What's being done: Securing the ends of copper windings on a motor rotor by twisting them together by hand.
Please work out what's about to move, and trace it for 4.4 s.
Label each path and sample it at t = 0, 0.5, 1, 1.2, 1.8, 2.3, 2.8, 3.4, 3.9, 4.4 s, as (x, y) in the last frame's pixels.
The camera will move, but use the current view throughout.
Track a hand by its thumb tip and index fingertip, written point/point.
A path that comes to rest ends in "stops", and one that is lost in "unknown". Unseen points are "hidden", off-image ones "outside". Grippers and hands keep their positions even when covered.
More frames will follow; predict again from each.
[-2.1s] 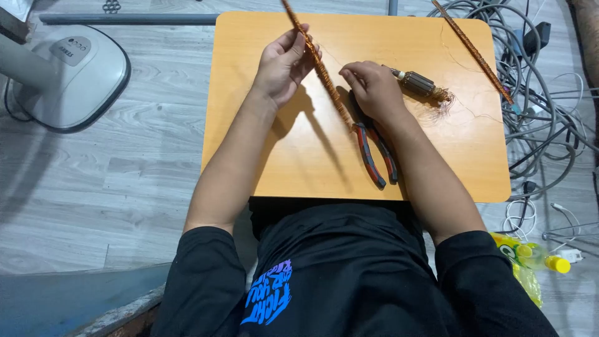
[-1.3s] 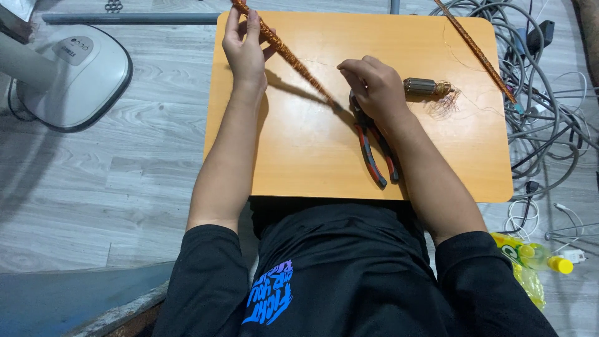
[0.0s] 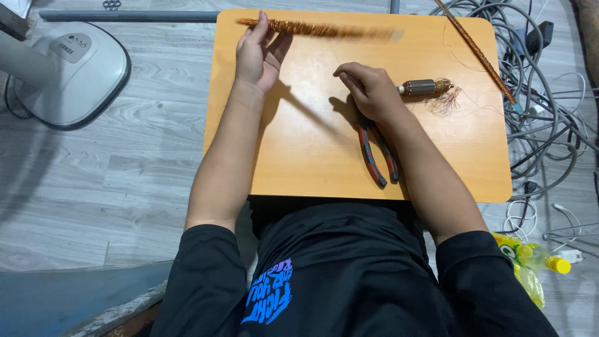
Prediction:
copper-wound rod: (316, 30) (310, 34) (343, 47) (341, 45) (325, 46) (323, 44) (306, 37) (317, 29) (310, 31) (306, 35)
left hand: (264, 14)/(267, 25) (285, 20)/(279, 3) (315, 64)/(328, 62) (316, 47)/(329, 61) (327, 72)/(330, 53) (322, 44)/(327, 58) (315, 39)/(309, 35) (319, 44)/(311, 38) (315, 42)/(309, 37) (310, 39)/(309, 36)
right hand: (343, 76)/(337, 76) (349, 71)/(341, 57) (347, 68)/(343, 56) (346, 67)/(344, 51) (348, 72)/(340, 53) (352, 72)/(340, 57) (346, 76)/(337, 67) (341, 84)/(330, 70) (341, 83)/(326, 72) (339, 82)/(338, 77)

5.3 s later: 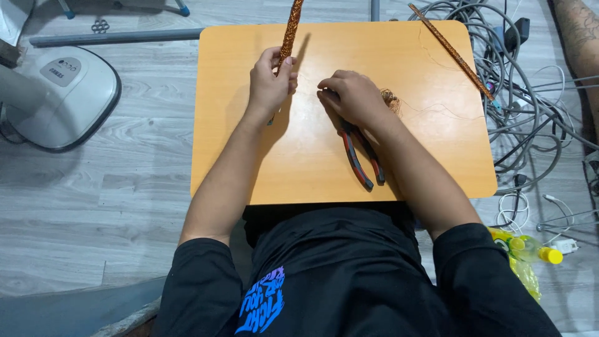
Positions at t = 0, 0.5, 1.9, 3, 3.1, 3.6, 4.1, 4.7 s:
copper-wound rod: (285, 51) (281, 49) (191, 38) (271, 45) (259, 41) (235, 41) (229, 28) (260, 54)
left hand: (289, 58)/(289, 53) (284, 56)/(281, 53) (192, 30)/(197, 22) (271, 37)/(277, 28) (258, 32)/(265, 27) (224, 28)/(237, 26) (231, 27)/(220, 20) (266, 40)/(271, 33)
right hand: (321, 93)/(320, 89) (336, 90)/(336, 89) (376, 79)/(373, 84) (339, 89)/(335, 92) (342, 88)/(337, 90) (356, 80)/(352, 82) (350, 82)/(356, 89) (348, 81)/(349, 86)

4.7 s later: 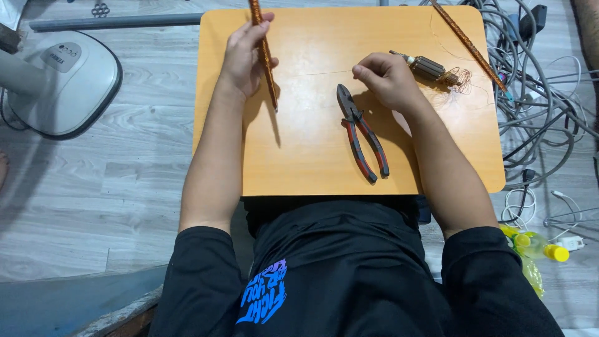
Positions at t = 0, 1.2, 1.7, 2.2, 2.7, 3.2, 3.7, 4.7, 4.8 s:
copper-wound rod: (262, 39) (301, 41) (315, 44) (252, 28) (313, 42) (293, 46) (245, 19) (276, 66) (275, 69)
left hand: (267, 24)/(273, 16) (305, 64)/(301, 43) (313, 64)/(314, 44) (242, 48)/(253, 16) (317, 61)/(313, 45) (299, 44)/(297, 34) (279, 26)/(263, 17) (283, 68)/(271, 28) (288, 67)/(275, 60)
right hand: (353, 69)/(354, 74) (357, 60)/(360, 52) (331, 90)/(332, 87) (388, 73)/(381, 73) (329, 88)/(328, 76) (340, 81)/(355, 84) (327, 97)/(329, 99) (331, 94)/(341, 98) (331, 93)/(339, 96)

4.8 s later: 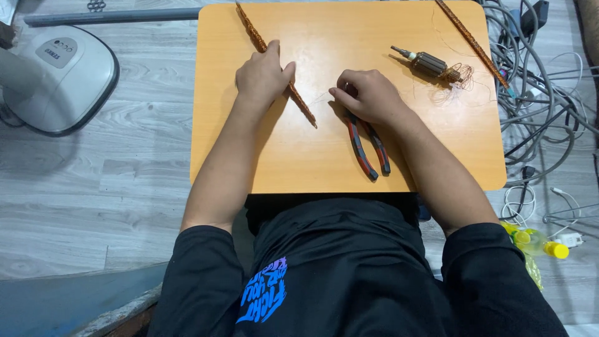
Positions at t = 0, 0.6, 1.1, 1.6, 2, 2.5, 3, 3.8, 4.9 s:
copper-wound rod: (275, 66) (295, 54) (295, 47) stops
thin loose copper wire: (461, 75) (461, 75) (461, 75) (461, 75) (459, 75) (458, 75) (472, 75) (394, 53) (375, 52)
left hand: (288, 63)/(275, 57) (312, 83)/(310, 78) (304, 71)/(301, 72) (325, 76)/(322, 70) (321, 74)/(321, 68) (320, 73)/(323, 69) (329, 73)/(334, 68) (359, 45)/(368, 50) (298, 19)/(306, 34)
right hand: (333, 91)/(340, 93) (341, 80)/(349, 83) (349, 76)/(352, 80) (390, 52)/(377, 45) (413, 67)/(414, 60) (484, 20)/(472, 21) outside/(563, 26) (384, 34)/(393, 6) (409, 36)/(408, 37)

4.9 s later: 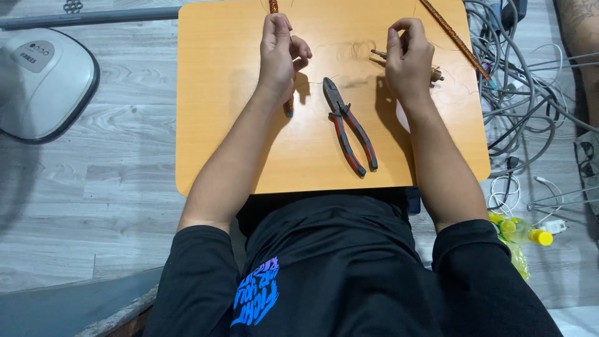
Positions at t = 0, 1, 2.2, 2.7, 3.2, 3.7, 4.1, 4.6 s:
thin loose copper wire: (360, 49) (360, 54) (376, 41) (375, 45) (346, 60) (342, 42) (332, 16) (346, 32)
left hand: (282, 16)/(290, 31) (248, 7)/(261, 17) (318, 35)/(321, 56) (224, 12)/(240, 16) (343, 64)/(346, 56) (306, 29)/(309, 33) (268, 19)/(274, 20) (269, 17)/(273, 15)
right hand: (393, 32)/(392, 33) (365, 54)/(366, 53) (380, 37)/(381, 21) (385, 35)/(383, 31) (348, 62)/(351, 62) (387, 42)/(378, 35) (451, 4)/(448, 5) (450, 8)/(456, 0)

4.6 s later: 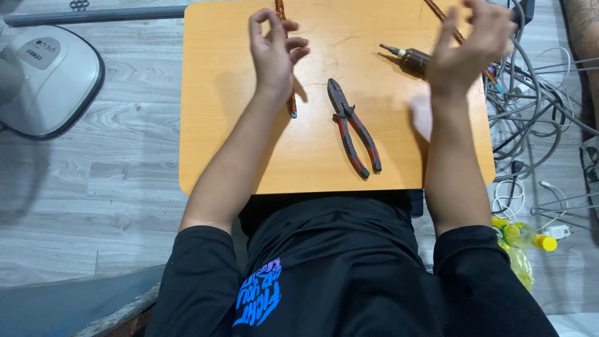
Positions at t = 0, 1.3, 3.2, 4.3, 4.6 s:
thin loose copper wire: (351, 33) (379, 14) hidden hidden (329, 44)
left hand: (274, 17)/(279, 16) (231, 2)/outside unknown
right hand: (457, 10)/(463, 3) (458, 10)/(447, 16) (518, 12)/outside (356, 63)/(355, 73) (379, 52)/(374, 60)

